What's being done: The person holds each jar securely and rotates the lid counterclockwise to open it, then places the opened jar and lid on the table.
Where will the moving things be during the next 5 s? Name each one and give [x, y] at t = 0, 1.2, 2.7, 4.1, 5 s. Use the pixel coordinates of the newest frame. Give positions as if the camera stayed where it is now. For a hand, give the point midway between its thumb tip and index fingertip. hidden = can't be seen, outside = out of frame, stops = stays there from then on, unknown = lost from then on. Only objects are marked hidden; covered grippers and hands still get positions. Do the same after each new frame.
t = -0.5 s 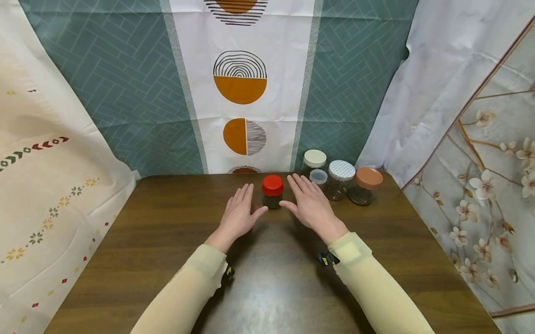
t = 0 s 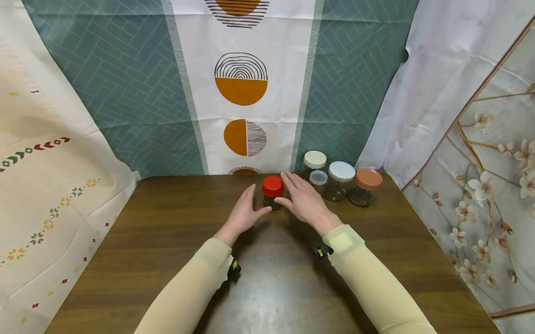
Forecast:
small clear spice jar: [270, 201] [268, 199] [272, 209] [274, 220] [272, 220]
red plastic lid: [273, 186] [271, 185] [284, 196] [285, 209] [285, 210]
left hand: [260, 196] [270, 196] [272, 209] [275, 224] [274, 224]
right hand: [277, 187] [265, 181] [278, 192] [279, 201] [280, 205]

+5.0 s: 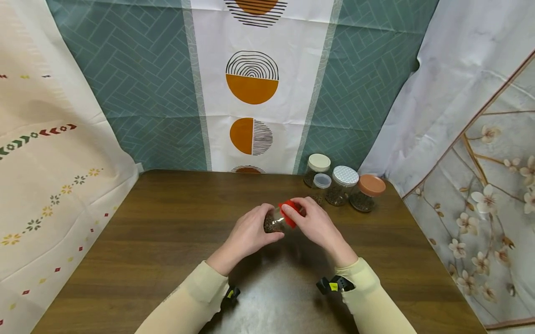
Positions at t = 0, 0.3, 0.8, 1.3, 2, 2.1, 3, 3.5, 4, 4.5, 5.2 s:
right hand: [283, 206] [283, 207] [284, 210] [284, 212] [283, 212] [283, 212] [282, 214] [283, 215] [284, 218] [284, 212] [285, 211]

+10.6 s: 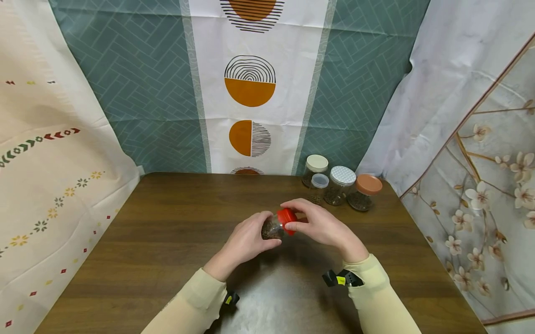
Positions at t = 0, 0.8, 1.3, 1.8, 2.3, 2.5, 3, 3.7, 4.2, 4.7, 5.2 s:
left hand: [275, 231] [273, 231] [273, 234] [273, 236] [272, 237] [272, 237] [274, 238] [273, 238] [273, 238] [273, 238] [264, 235]

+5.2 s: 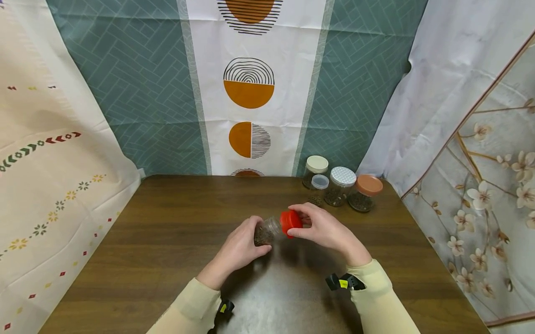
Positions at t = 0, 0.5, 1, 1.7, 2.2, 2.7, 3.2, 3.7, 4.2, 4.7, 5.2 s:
small clear spice jar: [266, 232] [253, 221] [232, 211] [209, 201] [202, 194] stops
red plastic lid: [290, 223] [287, 215] [269, 212] [251, 202] [242, 198] [232, 199] [226, 198] [222, 201] stops
left hand: [264, 236] [249, 226] [228, 215] [207, 206] [200, 199] [200, 199] [197, 198] [196, 200] [197, 200] [198, 198] [196, 192]
right hand: [286, 221] [282, 212] [265, 210] [247, 201] [238, 197] [230, 198] [224, 198] [220, 202] [220, 203] [220, 202] [221, 198]

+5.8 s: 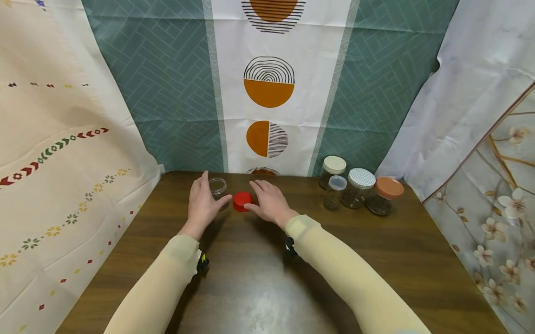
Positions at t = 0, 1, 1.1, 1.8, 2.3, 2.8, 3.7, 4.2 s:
slim jar with translucent lid: [334, 193] [334, 193] [334, 193] [334, 193] [334, 193] [334, 193] [332, 195] [322, 203]
left hand: [215, 184] [247, 184] [251, 184] [276, 191] [288, 195] [292, 198] [295, 201] [296, 204]
right hand: [245, 194] [286, 197] [289, 196] [314, 188] [327, 180] [327, 179] [327, 183] [321, 186]

